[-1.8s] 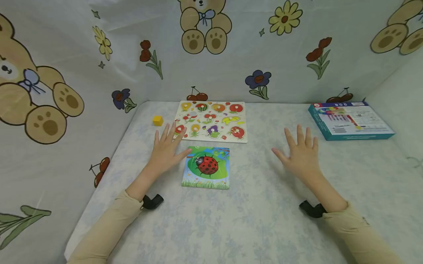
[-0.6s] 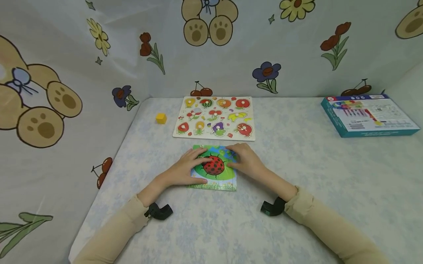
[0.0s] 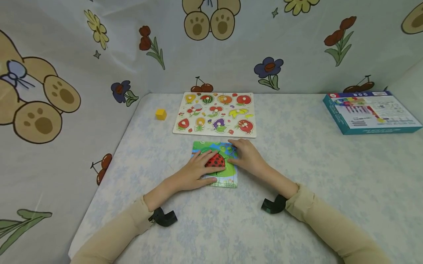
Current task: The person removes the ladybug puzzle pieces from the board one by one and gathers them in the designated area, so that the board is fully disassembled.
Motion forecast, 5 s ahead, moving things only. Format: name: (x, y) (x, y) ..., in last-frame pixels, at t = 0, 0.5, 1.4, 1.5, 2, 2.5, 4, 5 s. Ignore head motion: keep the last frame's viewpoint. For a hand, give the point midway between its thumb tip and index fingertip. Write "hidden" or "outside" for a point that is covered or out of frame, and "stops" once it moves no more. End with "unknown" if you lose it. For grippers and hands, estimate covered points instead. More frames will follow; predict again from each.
blue and green corner jigsaw piece: (229, 150) (230, 149) (229, 149) (229, 149) (229, 149) (228, 150) (302, 151) (302, 151)
right hand: (231, 151) (230, 151) (228, 150) (228, 150) (229, 151) (231, 144) (224, 148) (222, 143)

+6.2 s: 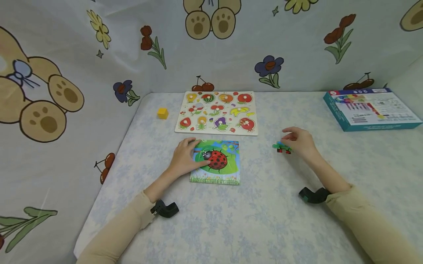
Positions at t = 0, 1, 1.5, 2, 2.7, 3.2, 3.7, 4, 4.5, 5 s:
green corner jigsaw piece with ladybug eye: (203, 147) (202, 146) (223, 144) (256, 145) stops
red and light green edge jigsaw piece: (229, 161) (229, 161) (229, 161) (229, 161) (231, 161) (236, 156) (302, 168) (305, 172) stops
left hand: (207, 151) (204, 150) (204, 150) (214, 160) (225, 180) unknown
right hand: (283, 136) (208, 146) (230, 142) (262, 144) (235, 160) (246, 152) (309, 161) (310, 159) (232, 158) (220, 155)

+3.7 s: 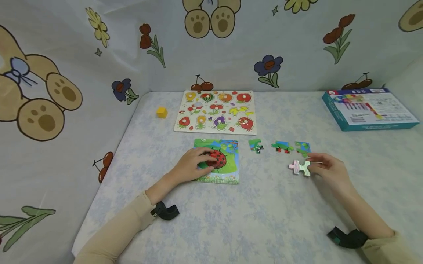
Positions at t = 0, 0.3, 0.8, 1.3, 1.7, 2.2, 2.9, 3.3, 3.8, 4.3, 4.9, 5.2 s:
red black-spotted jigsaw piece: (217, 159) (217, 159) (217, 159) (215, 157) (241, 155) (281, 165) stops
green jigsaw piece with ladybug head: (202, 159) (202, 159) (202, 159) (202, 159) (202, 159) (202, 159) (202, 159) (203, 157) (241, 157) (256, 162) stops
left hand: (219, 166) (216, 162) (214, 163) (214, 163) (214, 163) (210, 161) (205, 160) (205, 159) (205, 160) (206, 161) (210, 172) (210, 173)
right hand: (308, 161) (309, 158) (231, 157) (219, 154) (247, 149) (287, 155) (210, 157) (207, 151) (246, 150) (255, 157) (233, 172) (235, 168)

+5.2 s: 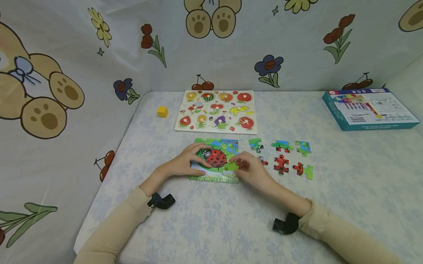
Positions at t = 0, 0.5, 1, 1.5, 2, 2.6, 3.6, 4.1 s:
light green grassy corner jigsaw piece: (231, 169) (283, 180) (307, 192) stops
grassy edge jigsaw piece: (214, 174) (214, 174) (214, 174) (214, 174) (215, 170) (274, 186) (283, 184) (283, 184)
dark green grassy corner jigsaw piece: (199, 176) (199, 176) (199, 176) (199, 176) (199, 176) (199, 176) (199, 176) (205, 163)
left hand: (211, 172) (209, 170) (208, 171) (206, 172) (206, 172) (207, 172) (204, 150) (204, 151)
right hand: (235, 167) (289, 174) (299, 177) (228, 170) (222, 167) (279, 177) (208, 170) (207, 165)

